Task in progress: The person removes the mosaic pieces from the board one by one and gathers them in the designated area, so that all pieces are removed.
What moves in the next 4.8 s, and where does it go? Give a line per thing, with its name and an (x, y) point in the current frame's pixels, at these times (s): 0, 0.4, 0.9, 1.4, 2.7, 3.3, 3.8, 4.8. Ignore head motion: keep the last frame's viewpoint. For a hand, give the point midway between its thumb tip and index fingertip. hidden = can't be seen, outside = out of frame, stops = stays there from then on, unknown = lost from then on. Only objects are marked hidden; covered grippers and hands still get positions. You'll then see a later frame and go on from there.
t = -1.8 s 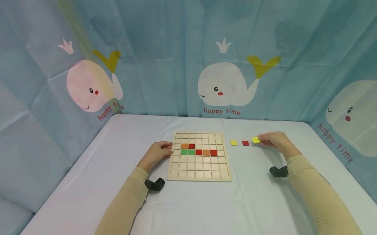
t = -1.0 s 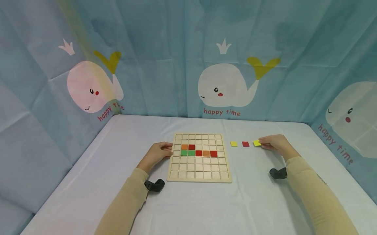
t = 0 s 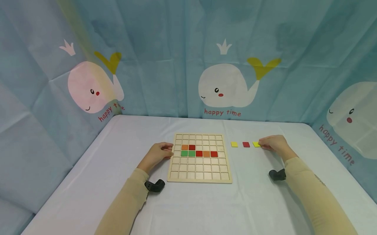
right hand: (258, 142) (258, 143) (260, 144) (257, 139) (213, 140) (199, 142) (193, 144) (189, 147)

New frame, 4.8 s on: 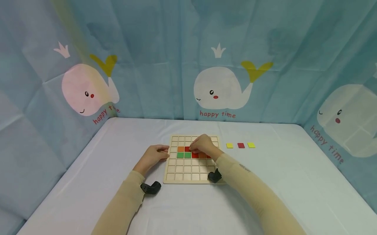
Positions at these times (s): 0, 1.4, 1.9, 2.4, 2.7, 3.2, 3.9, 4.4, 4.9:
red square tile: (188, 149) (205, 143) (219, 140) (232, 140) (240, 140) (252, 141) (261, 144) stops
right hand: (185, 148) (204, 140) (218, 138) (231, 137) (241, 137) (253, 137) (265, 141) stops

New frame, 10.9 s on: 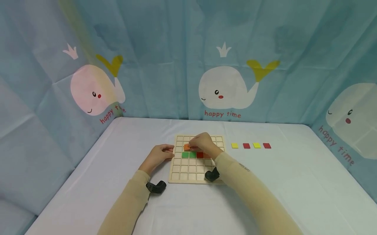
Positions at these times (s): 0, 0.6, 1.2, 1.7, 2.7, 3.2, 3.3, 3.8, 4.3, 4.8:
orange square tile: (187, 148) (213, 144) (234, 142) (248, 140) (268, 141) (275, 142) (276, 143) stops
right hand: (185, 144) (210, 141) (233, 139) (247, 138) (269, 138) (276, 139) (277, 140) (281, 142) (280, 143) (277, 137)

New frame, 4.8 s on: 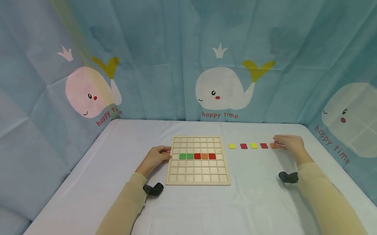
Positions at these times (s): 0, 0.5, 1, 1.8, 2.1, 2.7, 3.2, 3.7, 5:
red square tile: (212, 156) (212, 156) (212, 156) (212, 156) (212, 156) (212, 156) (212, 156) (213, 154) (235, 154)
right hand: (274, 137) (246, 141) (225, 144) (212, 151) (211, 154) (211, 155) (210, 154) (212, 152) (233, 152)

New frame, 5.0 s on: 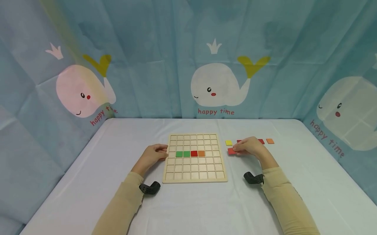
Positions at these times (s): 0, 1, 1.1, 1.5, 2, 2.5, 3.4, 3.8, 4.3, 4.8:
right hand: (230, 149) (230, 149) (230, 149) (230, 149) (230, 149) (230, 149) (230, 147) (222, 146) (209, 151) (201, 153)

